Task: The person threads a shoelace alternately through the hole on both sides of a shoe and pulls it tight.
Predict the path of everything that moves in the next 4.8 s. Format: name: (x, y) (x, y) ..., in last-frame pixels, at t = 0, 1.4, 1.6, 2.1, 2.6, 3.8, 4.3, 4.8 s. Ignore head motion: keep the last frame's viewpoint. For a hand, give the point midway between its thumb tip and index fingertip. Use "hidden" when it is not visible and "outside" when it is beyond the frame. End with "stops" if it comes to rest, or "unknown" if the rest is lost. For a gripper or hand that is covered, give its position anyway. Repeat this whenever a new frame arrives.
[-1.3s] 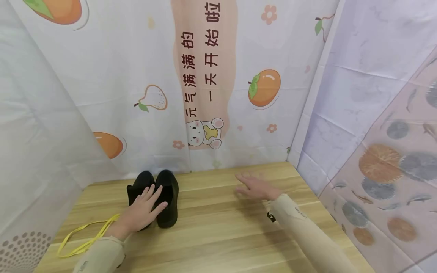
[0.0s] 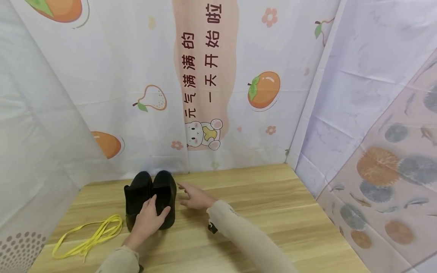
black leather shoe: (165, 197) (188, 202) (191, 202) (198, 204) (205, 207) (206, 215) stops
left hand: (158, 203) (176, 201) (179, 202) (184, 209) (188, 217) (187, 224) (181, 221) (149, 206)
right hand: (174, 193) (195, 193) (200, 196) (207, 206) (218, 214) (220, 223) (220, 219) (220, 218)

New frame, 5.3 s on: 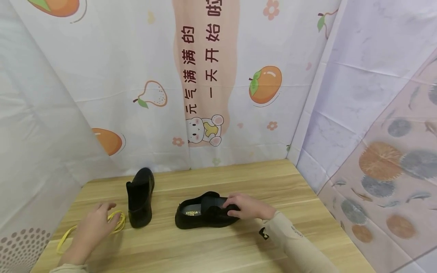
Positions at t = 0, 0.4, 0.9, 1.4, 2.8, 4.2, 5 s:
yellow shoelace: (117, 221) (113, 222) (113, 225) (114, 224) (163, 200) (196, 210) (188, 216)
left hand: (113, 213) (104, 234) (105, 236) (104, 230) (167, 202) (196, 216) (185, 222)
right hand: (224, 214) (224, 214) (224, 213) (224, 212) (210, 202) (215, 207) (230, 205)

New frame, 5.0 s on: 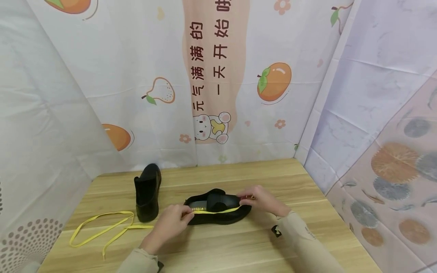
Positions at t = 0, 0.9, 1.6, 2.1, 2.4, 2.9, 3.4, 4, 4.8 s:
yellow shoelace: (195, 212) (192, 210) (186, 210) (183, 210) (184, 228) (194, 242) (194, 243) (198, 240) (199, 239)
left hand: (191, 219) (188, 216) (180, 215) (177, 217) (180, 217) (202, 217) (214, 207) (220, 211) (220, 212)
right hand: (236, 203) (241, 208) (245, 203) (246, 200) (246, 193) (246, 189) (243, 192) (233, 198) (228, 214)

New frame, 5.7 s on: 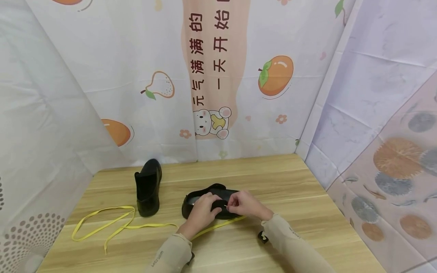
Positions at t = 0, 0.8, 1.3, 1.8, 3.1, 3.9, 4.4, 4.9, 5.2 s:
yellow shoelace: (199, 234) (202, 232) (203, 231) (204, 231) (204, 232) (204, 231) (204, 231) (212, 226) (214, 225)
right hand: (227, 212) (226, 211) (226, 212) (225, 210) (222, 207) (224, 209) (223, 208) (237, 182) (227, 196)

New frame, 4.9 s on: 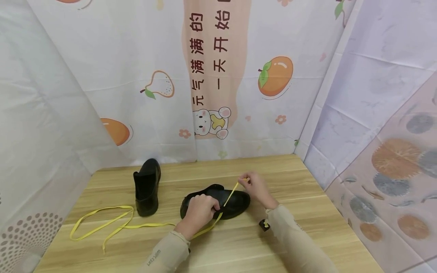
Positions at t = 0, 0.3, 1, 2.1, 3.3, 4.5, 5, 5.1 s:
yellow shoelace: (211, 226) (213, 225) (212, 227) (215, 219) (215, 215) stops
right hand: (237, 182) (227, 196) (222, 207) (233, 179) (245, 175) (233, 206) (228, 211) (228, 211)

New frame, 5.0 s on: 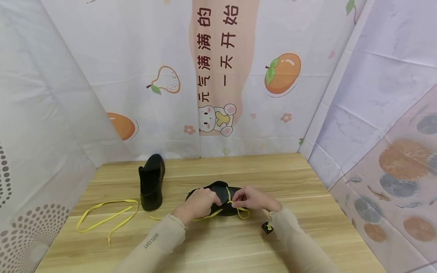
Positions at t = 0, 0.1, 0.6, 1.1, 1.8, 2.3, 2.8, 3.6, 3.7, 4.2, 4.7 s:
left hand: (213, 207) (213, 208) (213, 207) (215, 204) (220, 188) (220, 186) (221, 185) (220, 185) (219, 185) (216, 191) (216, 195)
right hand: (232, 208) (232, 208) (237, 205) (230, 197) (227, 195) (226, 194) (228, 190) (224, 192) stops

